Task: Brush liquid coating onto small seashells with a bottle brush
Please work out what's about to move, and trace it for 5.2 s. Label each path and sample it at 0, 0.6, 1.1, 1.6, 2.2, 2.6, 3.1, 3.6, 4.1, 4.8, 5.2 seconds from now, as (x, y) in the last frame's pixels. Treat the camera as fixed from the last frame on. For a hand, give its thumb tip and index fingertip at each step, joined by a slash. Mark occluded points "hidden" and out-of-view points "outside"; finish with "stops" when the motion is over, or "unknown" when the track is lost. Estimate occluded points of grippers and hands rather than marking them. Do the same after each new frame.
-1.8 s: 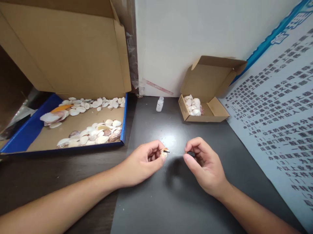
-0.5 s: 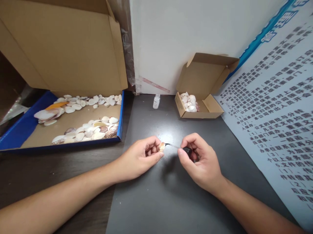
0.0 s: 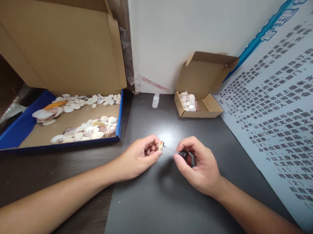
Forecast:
right hand: (176, 155)/(180, 155) (178, 155)/(181, 156) (179, 151)/(183, 153) (175, 158)/(177, 157) (179, 151)/(183, 154) (174, 158)/(177, 158) (179, 150)/(182, 153) (179, 154)/(183, 158) (180, 152)/(182, 151) (178, 151)/(181, 148) (178, 150)/(180, 147)

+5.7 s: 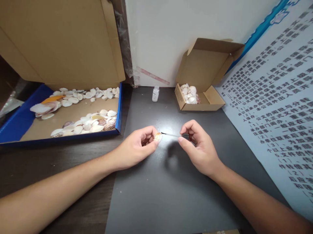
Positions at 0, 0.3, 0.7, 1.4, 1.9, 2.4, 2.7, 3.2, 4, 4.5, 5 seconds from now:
bottle brush with black cap: (177, 136) (174, 138) (175, 137) (173, 138) (173, 138) (173, 138) (173, 138) (173, 139) (176, 129) (169, 79) (162, 77)
left hand: (163, 140)/(156, 144) (163, 140)/(155, 144) (161, 137)/(152, 145) (161, 137)/(152, 145) (162, 137)/(153, 145) (162, 137)/(152, 145) (161, 137)/(151, 145) (161, 142)/(152, 147) (161, 140)/(152, 146) (161, 143)/(151, 147) (159, 145)/(149, 147)
right hand: (179, 138)/(182, 137) (176, 141)/(179, 136) (177, 139)/(179, 137) (176, 142)/(176, 140) (175, 142)/(177, 142) (174, 141)/(176, 142) (174, 140)/(176, 142) (176, 143)/(176, 143) (179, 129)/(180, 133) (171, 76)/(168, 81) (162, 74)/(161, 80)

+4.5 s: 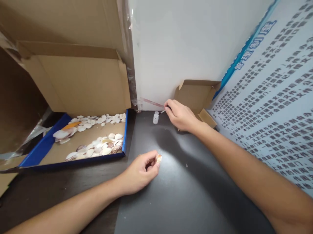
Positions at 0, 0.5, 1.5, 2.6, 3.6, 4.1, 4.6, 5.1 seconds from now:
small white and orange seashell: (159, 158) (157, 158) (157, 160) (153, 158) (152, 154) (150, 155) (149, 149) (152, 148)
bottle brush with black cap: (166, 109) (160, 107) (157, 107) (172, 122) (168, 153) (165, 153) (164, 154) (166, 152)
left hand: (162, 164)/(153, 168) (160, 166)/(152, 168) (158, 168)/(150, 170) (159, 160)/(148, 166) (156, 158)/(151, 163) (155, 154)/(145, 159) (151, 150)/(148, 153) (157, 154)/(150, 154)
right hand: (167, 108)/(166, 111) (160, 106)/(160, 109) (157, 107)/(157, 111) (175, 118)/(172, 123) (170, 155)/(166, 156) (167, 156)/(162, 153) (166, 157)/(160, 155) (168, 156)/(163, 153)

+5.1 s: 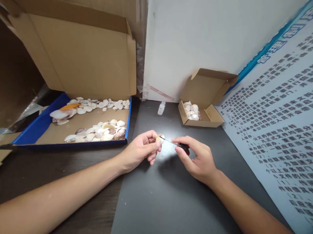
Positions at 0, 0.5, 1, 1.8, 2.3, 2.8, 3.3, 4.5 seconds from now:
bottle brush with black cap: (175, 144) (176, 142) (174, 146) (175, 142) (178, 136) (179, 137) (175, 142) (177, 142)
right hand: (177, 148)/(172, 144) (179, 139)/(173, 142) (180, 138)/(177, 147) (174, 147)/(175, 143) (178, 140)/(179, 139) (179, 141)/(180, 141) (175, 147)/(176, 145) (177, 144)/(178, 146)

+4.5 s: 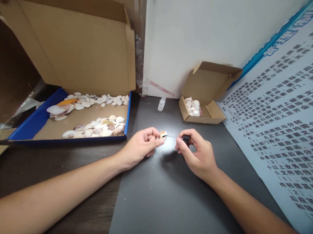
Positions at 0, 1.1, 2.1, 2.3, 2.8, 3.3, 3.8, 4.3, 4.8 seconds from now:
bottle brush with black cap: (178, 138) (179, 139) (186, 134) (190, 119) (170, 89) (170, 90) (165, 88) (164, 92) (165, 92)
right hand: (177, 140)/(178, 141) (179, 139)/(182, 143) (185, 136)/(188, 139) (191, 119)/(191, 121) (172, 90)/(169, 91) (171, 90)/(169, 92) (166, 89)/(163, 90) (165, 93)/(162, 95) (163, 92)/(163, 94)

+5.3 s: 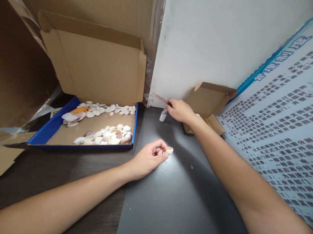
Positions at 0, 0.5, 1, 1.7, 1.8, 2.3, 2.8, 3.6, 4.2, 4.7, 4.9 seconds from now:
bottle brush with black cap: (169, 105) (171, 103) (188, 133) (184, 150) (184, 150) (184, 152) (185, 151) (182, 152) (183, 152) (183, 157) (186, 155)
left hand: (172, 154)/(165, 155) (174, 154)/(165, 155) (172, 150)/(164, 151) (174, 150)/(168, 153) (174, 150)/(168, 153) (173, 149)/(167, 152) stops
right hand: (167, 105)/(166, 107) (171, 102)/(170, 104) (189, 130)/(188, 134) (184, 151)/(186, 153) (183, 151)/(185, 153) (185, 152)/(184, 154) (185, 152)/(186, 156) (182, 153)/(183, 159) (181, 153)/(183, 158) (184, 156)/(186, 163) (184, 154)/(188, 162)

